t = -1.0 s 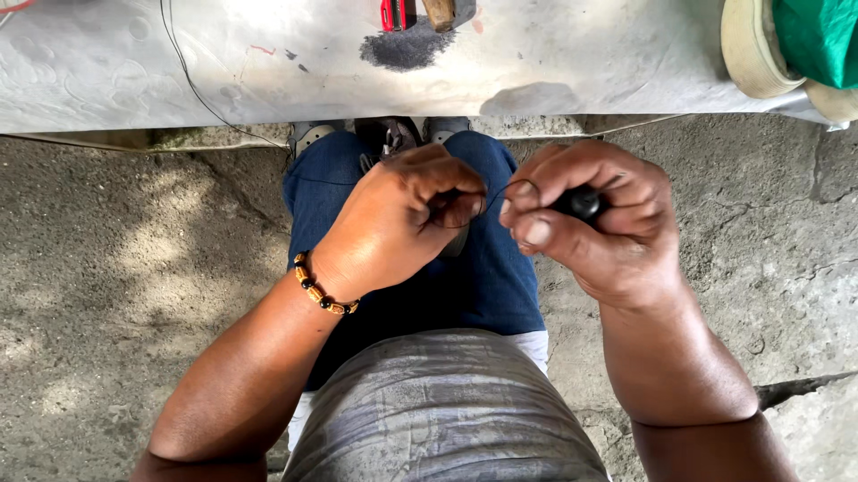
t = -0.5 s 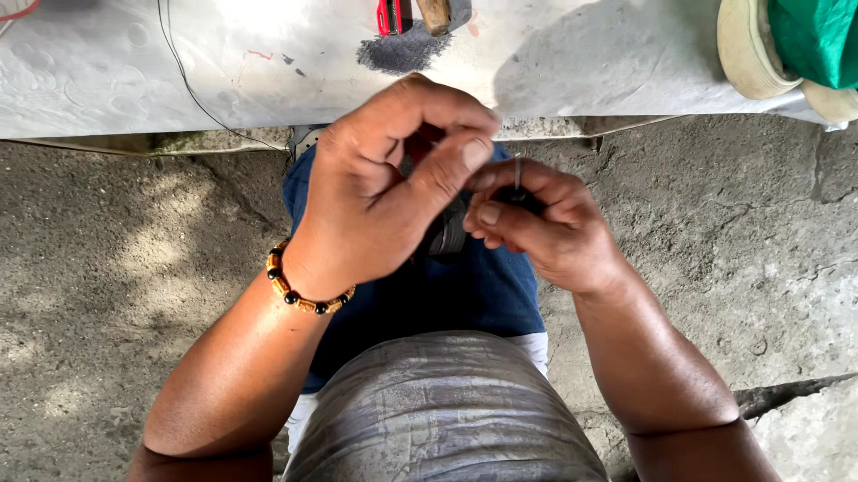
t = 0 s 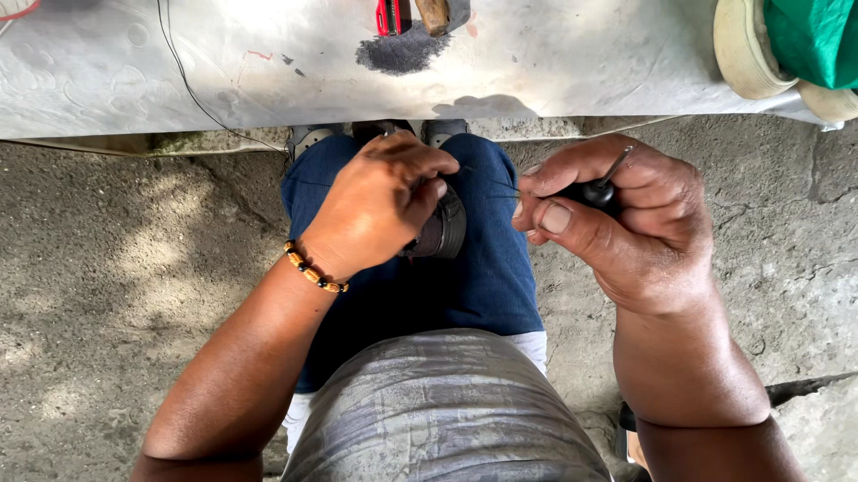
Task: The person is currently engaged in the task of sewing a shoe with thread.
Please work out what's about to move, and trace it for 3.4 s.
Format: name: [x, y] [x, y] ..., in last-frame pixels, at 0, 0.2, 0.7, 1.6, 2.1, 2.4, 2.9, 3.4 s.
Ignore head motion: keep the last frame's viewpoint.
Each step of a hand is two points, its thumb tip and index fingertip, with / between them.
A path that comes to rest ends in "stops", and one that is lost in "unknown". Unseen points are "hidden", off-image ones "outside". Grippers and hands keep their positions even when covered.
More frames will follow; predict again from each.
black-handled sewing awl: [597, 191] [582, 193] [518, 200] [495, 204] [544, 214] [513, 222] [486, 222] [483, 220]
black sewing thread: [493, 191] [479, 186] [489, 178] [450, 195] [435, 219] [457, 212] [380, 208] [372, 196]
left hand: [438, 181]/[452, 170] [442, 194]/[441, 185] [481, 154]/[495, 139] [371, 204]/[385, 193] [333, 218]/[316, 236] [375, 215]/[388, 207] [380, 209]/[372, 195] [352, 184]/[327, 203]
right hand: [539, 210]/[538, 184] [527, 207]/[523, 184] [484, 216]/[490, 208] [472, 207]/[451, 184] [515, 223]/[508, 235] [470, 228]/[478, 198] [445, 232]/[471, 221] [444, 228]/[471, 225]

